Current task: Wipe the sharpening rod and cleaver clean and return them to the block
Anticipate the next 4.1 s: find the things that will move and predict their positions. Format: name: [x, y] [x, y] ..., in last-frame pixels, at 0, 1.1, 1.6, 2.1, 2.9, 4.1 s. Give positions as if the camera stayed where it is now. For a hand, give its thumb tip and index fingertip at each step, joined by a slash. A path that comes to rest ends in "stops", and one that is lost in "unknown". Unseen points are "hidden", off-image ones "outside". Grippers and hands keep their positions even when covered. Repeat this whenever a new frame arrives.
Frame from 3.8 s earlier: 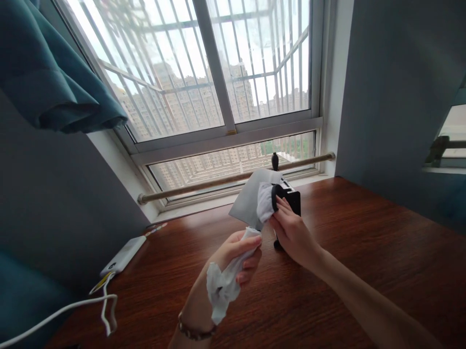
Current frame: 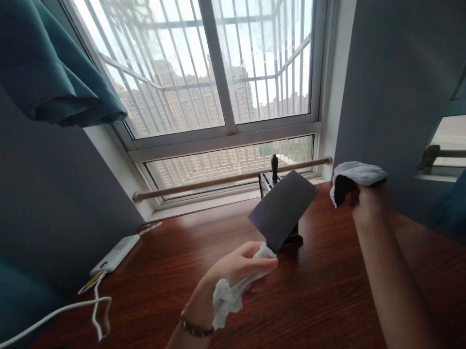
steel cleaver with white-wrapped handle: [280, 213] [271, 202] [286, 195] [280, 226] [277, 210] [274, 192]
black and white cloth: hidden [276, 222] [274, 223] [302, 191] [312, 195] [273, 240]
left hand: [281, 265]/[269, 265] [276, 252]/[269, 257] [280, 261]/[274, 258] [285, 275]/[276, 275] [289, 264]/[276, 265] [266, 250]/[253, 234]

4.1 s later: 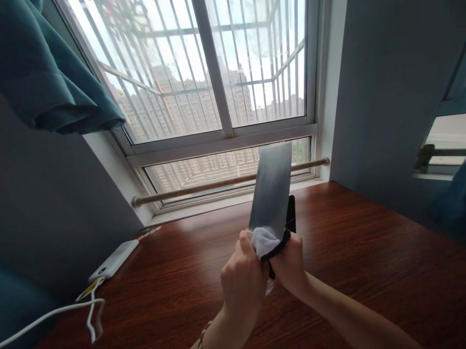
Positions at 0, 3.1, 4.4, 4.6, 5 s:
steel cleaver with white-wrapped handle: [270, 194] [274, 213] [279, 223] [276, 216] [275, 207]
black and white cloth: [268, 242] [313, 202] [314, 187] [314, 195] [335, 182]
left hand: [262, 252]/[249, 236] [264, 251]/[257, 251] [260, 266]/[256, 264] [257, 258]/[251, 260] [256, 250]/[246, 253]
right hand: [262, 238]/[267, 245] [303, 212]/[299, 194] [312, 190]/[305, 189] [311, 188]/[305, 186] [329, 190]/[324, 180]

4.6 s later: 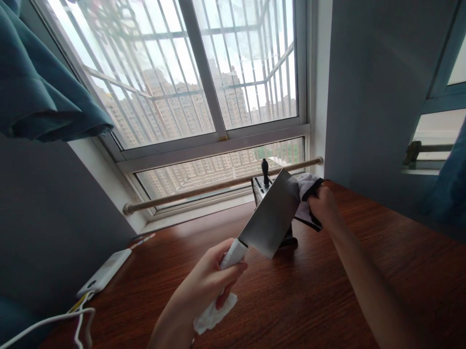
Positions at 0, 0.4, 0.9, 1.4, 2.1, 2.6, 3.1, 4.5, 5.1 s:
steel cleaver with white-wrapped handle: [269, 219] [268, 210] [269, 196] [257, 196] [273, 215] [276, 228] [281, 243] [281, 226] [271, 238]
black and white cloth: [307, 196] [326, 182] [262, 224] [260, 223] [318, 188] [303, 200] [302, 188] [332, 198] [294, 196]
left hand: [250, 263]/[244, 265] [248, 255]/[240, 258] [251, 255]/[246, 256] [250, 248]/[241, 252] [250, 256]/[243, 259] [264, 266]/[259, 265] [256, 295]/[257, 289] [252, 288]/[245, 297] [260, 285]/[254, 289]
right hand: [303, 189]/[299, 187] [320, 190]/[316, 180] [257, 235]/[241, 216] [261, 233]/[246, 213] [317, 185]/[312, 182] [301, 210]/[289, 190] [298, 199]/[290, 183] [311, 210]/[303, 192] [284, 212]/[273, 191]

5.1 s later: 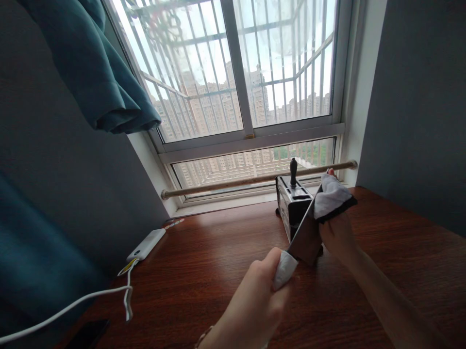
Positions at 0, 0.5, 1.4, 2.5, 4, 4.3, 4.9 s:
steel cleaver with white-wrapped handle: [306, 238] [299, 196] [283, 198] [302, 226] [321, 219] [311, 201] [292, 185]
black and white cloth: [333, 198] [332, 200] [347, 216] [330, 206] [367, 188] [353, 199] [308, 238]
left hand: [294, 283]/[288, 286] [288, 249]/[280, 253] [285, 234]/[278, 241] [296, 258]/[289, 260] [303, 271]/[295, 277] [301, 257]/[292, 265] [285, 237]/[277, 241]
right hand: [319, 214]/[309, 191] [331, 191]/[328, 189] [327, 226]/[324, 194] [328, 217]/[312, 201] [352, 187]/[357, 187] [342, 192]/[346, 190] [300, 229]/[300, 220]

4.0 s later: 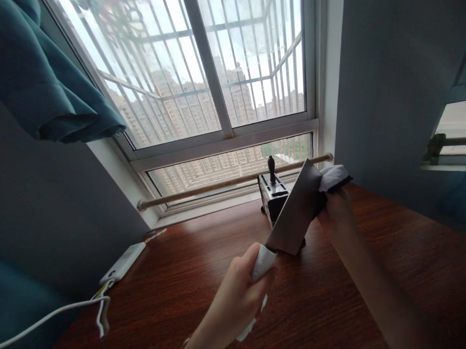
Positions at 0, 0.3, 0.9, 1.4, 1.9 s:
steel cleaver with white-wrapped handle: [293, 215] [282, 199] [264, 185] [288, 169] [279, 229]
black and white cloth: [332, 181] [319, 192] [280, 236] [283, 222] [275, 222]
left hand: [276, 269]/[269, 276] [272, 256]/[266, 264] [257, 238]/[252, 243] [231, 221]/[236, 217] [238, 219]/[244, 225]
right hand: [319, 182]/[324, 180] [310, 187]/[314, 185] [272, 228]/[273, 219] [279, 210]/[282, 203] [270, 228]/[266, 225]

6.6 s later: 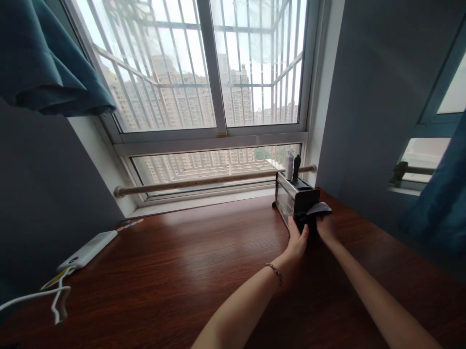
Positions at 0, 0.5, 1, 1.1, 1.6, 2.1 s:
steel cleaver with white-wrapped handle: [290, 173] [303, 166] stops
black and white cloth: [317, 210] [337, 207] [319, 269] [272, 312] [254, 328] [349, 276]
black and steel knife block: [296, 203] [310, 199] stops
right hand: [318, 213]/[313, 213] [333, 211]/[333, 210] [315, 277]/[305, 245] outside/[263, 291] outside/[232, 315] [343, 287]/[328, 264]

